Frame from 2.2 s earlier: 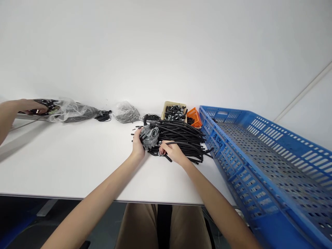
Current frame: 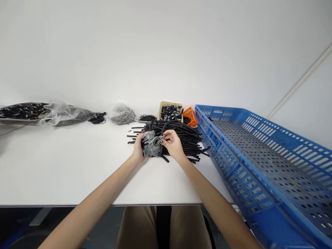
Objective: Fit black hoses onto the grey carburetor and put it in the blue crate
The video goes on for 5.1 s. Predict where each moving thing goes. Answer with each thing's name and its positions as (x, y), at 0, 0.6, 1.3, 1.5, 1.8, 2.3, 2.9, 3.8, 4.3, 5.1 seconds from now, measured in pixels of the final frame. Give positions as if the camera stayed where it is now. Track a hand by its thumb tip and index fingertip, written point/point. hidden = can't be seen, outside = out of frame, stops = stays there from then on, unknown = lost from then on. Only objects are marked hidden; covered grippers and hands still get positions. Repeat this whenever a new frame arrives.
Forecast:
black rubber hose: (165, 126) (150, 126) (132, 134) (140, 143) (152, 149) (155, 145) (155, 141) stops
right hand: (159, 140)/(165, 135) (160, 144)/(155, 132) (162, 141)/(158, 129) (163, 137)/(161, 129) (163, 135)/(161, 129) (155, 150)/(156, 127) (156, 147)/(160, 139) (157, 144)/(157, 144) (158, 143)/(158, 142) (158, 143)/(157, 142)

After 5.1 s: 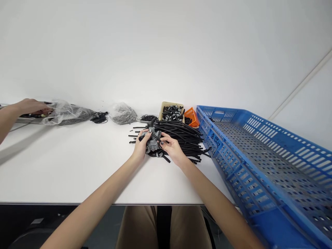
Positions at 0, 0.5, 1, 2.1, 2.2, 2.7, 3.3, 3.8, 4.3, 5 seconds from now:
right hand: (160, 143)/(159, 142) (160, 143)/(160, 141) (160, 144)/(159, 142) (160, 147)/(163, 139) (160, 146)/(162, 138) (158, 145)/(162, 129) (158, 144)/(160, 130) (158, 145)/(161, 132) stops

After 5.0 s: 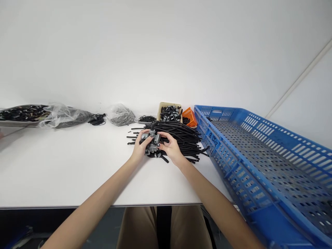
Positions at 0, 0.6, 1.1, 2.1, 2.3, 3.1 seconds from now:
grey carburetor: (152, 142) (151, 144) (158, 159) (154, 141) (152, 131) (216, 113)
black rubber hose: hidden (150, 147) (155, 165) hidden hidden hidden
left hand: (152, 136)/(151, 132) (144, 130)/(154, 134) (153, 136)/(166, 147) (145, 133)/(147, 128) (145, 135)/(144, 126) (164, 155)/(167, 157)
right hand: (156, 145)/(158, 134) (159, 139)/(157, 133) (167, 142)/(159, 137) (152, 148)/(155, 131) (155, 136)/(157, 123) (219, 117)/(218, 111)

